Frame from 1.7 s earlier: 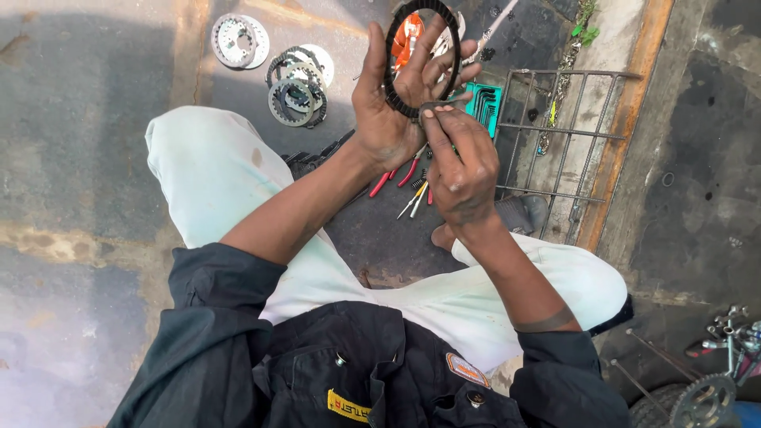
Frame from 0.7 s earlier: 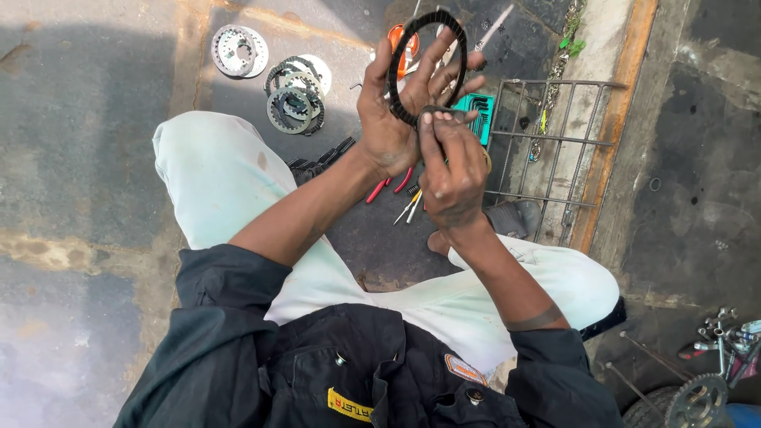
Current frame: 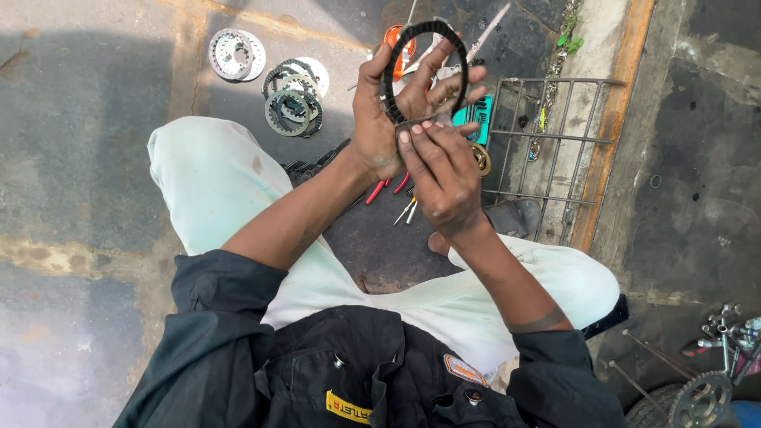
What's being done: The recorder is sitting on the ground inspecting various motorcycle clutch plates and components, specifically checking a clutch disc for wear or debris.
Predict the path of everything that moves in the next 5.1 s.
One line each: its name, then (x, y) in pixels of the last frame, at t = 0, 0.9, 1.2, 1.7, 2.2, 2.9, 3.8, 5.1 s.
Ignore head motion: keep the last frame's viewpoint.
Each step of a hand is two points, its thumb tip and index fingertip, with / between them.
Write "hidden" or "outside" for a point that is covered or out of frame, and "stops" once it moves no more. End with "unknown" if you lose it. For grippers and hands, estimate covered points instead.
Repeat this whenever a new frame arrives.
small gray sandpaper piece: (417, 126) (448, 110) (447, 119) (433, 117) (431, 113) (422, 118) (442, 108) (425, 120)
left hand: (375, 51)/(457, 35) (365, 39)/(445, 35) (365, 34)/(457, 45) (360, 44)/(446, 38) (372, 60)/(428, 23) (368, 55)/(428, 22) (371, 45)/(443, 30) (370, 53)/(440, 30)
right hand: (420, 146)/(412, 125) (452, 133)/(441, 113) (445, 136)/(437, 124) (438, 137)/(427, 120) (435, 138)/(424, 115) (434, 136)/(420, 118) (441, 135)/(428, 120) (424, 146)/(412, 128)

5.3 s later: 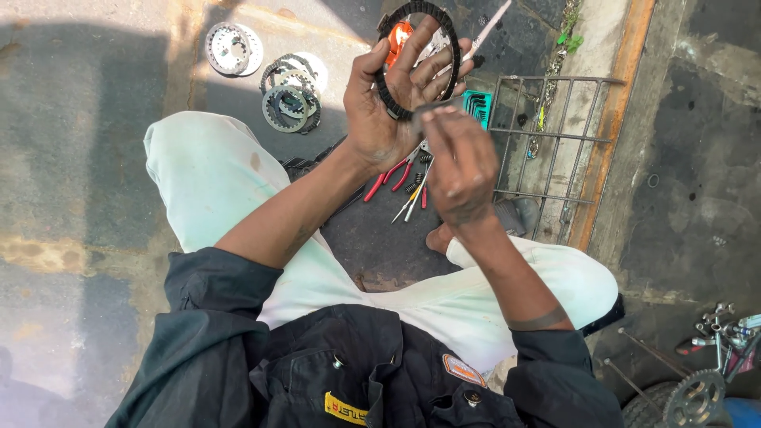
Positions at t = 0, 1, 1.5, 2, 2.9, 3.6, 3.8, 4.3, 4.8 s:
small gray sandpaper piece: (434, 111) (414, 117) (458, 91) (449, 105) (433, 104) (430, 111) (428, 112) (417, 121) (452, 97)
left hand: (376, 46)/(437, 14) (374, 46)/(438, 18) (374, 30)/(445, 15) (364, 37)/(453, 28) (371, 52)/(434, 19) (369, 49)/(424, 15) (371, 48)/(429, 16) (376, 50)/(432, 25) (367, 32)/(442, 18)
right hand: (438, 134)/(426, 111) (426, 138)/(412, 116) (464, 116)/(452, 98) (442, 126)/(437, 109) (431, 135)/(423, 109) (430, 140)/(420, 111) (430, 140)/(418, 115) (421, 143)/(409, 121) (455, 125)/(443, 104)

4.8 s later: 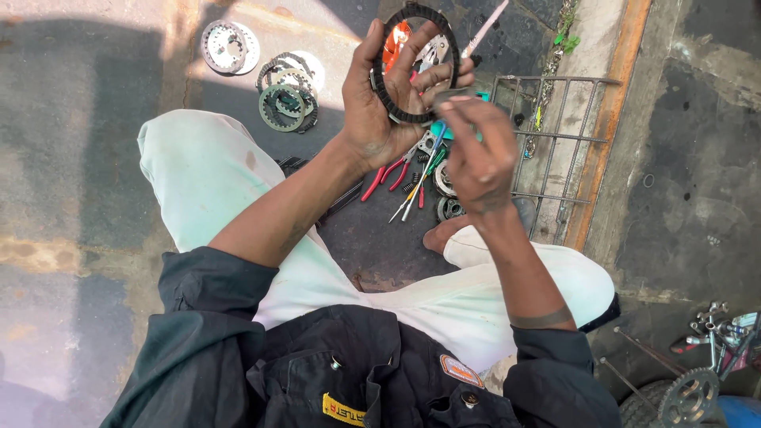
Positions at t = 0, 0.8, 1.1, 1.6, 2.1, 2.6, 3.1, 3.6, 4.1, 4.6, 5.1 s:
small gray sandpaper piece: (452, 97) (427, 118) (422, 116) (421, 114) (435, 111) (415, 119) (423, 114) (424, 115) (432, 117) (437, 107) (428, 114)
left hand: (367, 32)/(442, 19) (381, 46)/(450, 38) (374, 39)/(443, 14) (371, 46)/(422, 9) (376, 46)/(425, 11) (386, 47)/(438, 20) (379, 46)/(431, 19) (382, 52)/(426, 21) (371, 43)/(431, 18) (369, 39)/(437, 24) (366, 34)/(442, 23)
right hand: (454, 125)/(442, 104) (429, 139)/(421, 122) (423, 143)/(415, 121) (432, 145)/(416, 119) (435, 136)/(424, 117) (427, 142)/(412, 123) (429, 141)/(418, 121) (427, 143)/(412, 118) (435, 137)/(425, 117) (437, 130)/(427, 118) (429, 137)/(418, 128)

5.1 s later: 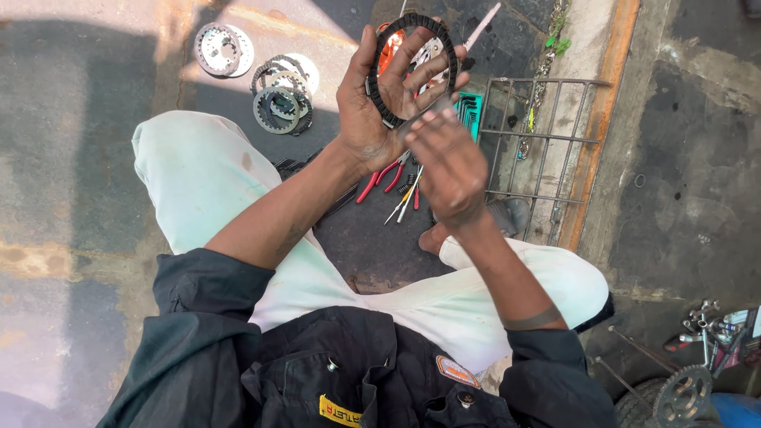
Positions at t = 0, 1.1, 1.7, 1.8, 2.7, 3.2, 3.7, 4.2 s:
black clutch friction ring: (411, 70) (435, 73) (422, 63) (422, 65) (416, 60) (418, 63) (405, 72) (365, 105)
small gray sandpaper piece: (423, 117) (440, 111) (440, 116) (434, 114) (429, 104) (412, 114) (417, 118) (449, 100)
left hand: (361, 37)/(436, 27) (387, 42)/(462, 45) (368, 42)/(438, 17) (370, 49)/(438, 20) (367, 42)/(433, 15) (368, 44)/(433, 20) (361, 52)/(420, 31) (357, 90)/(361, 85)
right hand: (424, 139)/(413, 130) (435, 136)/(431, 118) (435, 131)/(432, 118) (436, 133)/(427, 117) (431, 134)/(419, 106) (426, 130)/(413, 108) (419, 135)/(408, 116) (464, 119)/(452, 99)

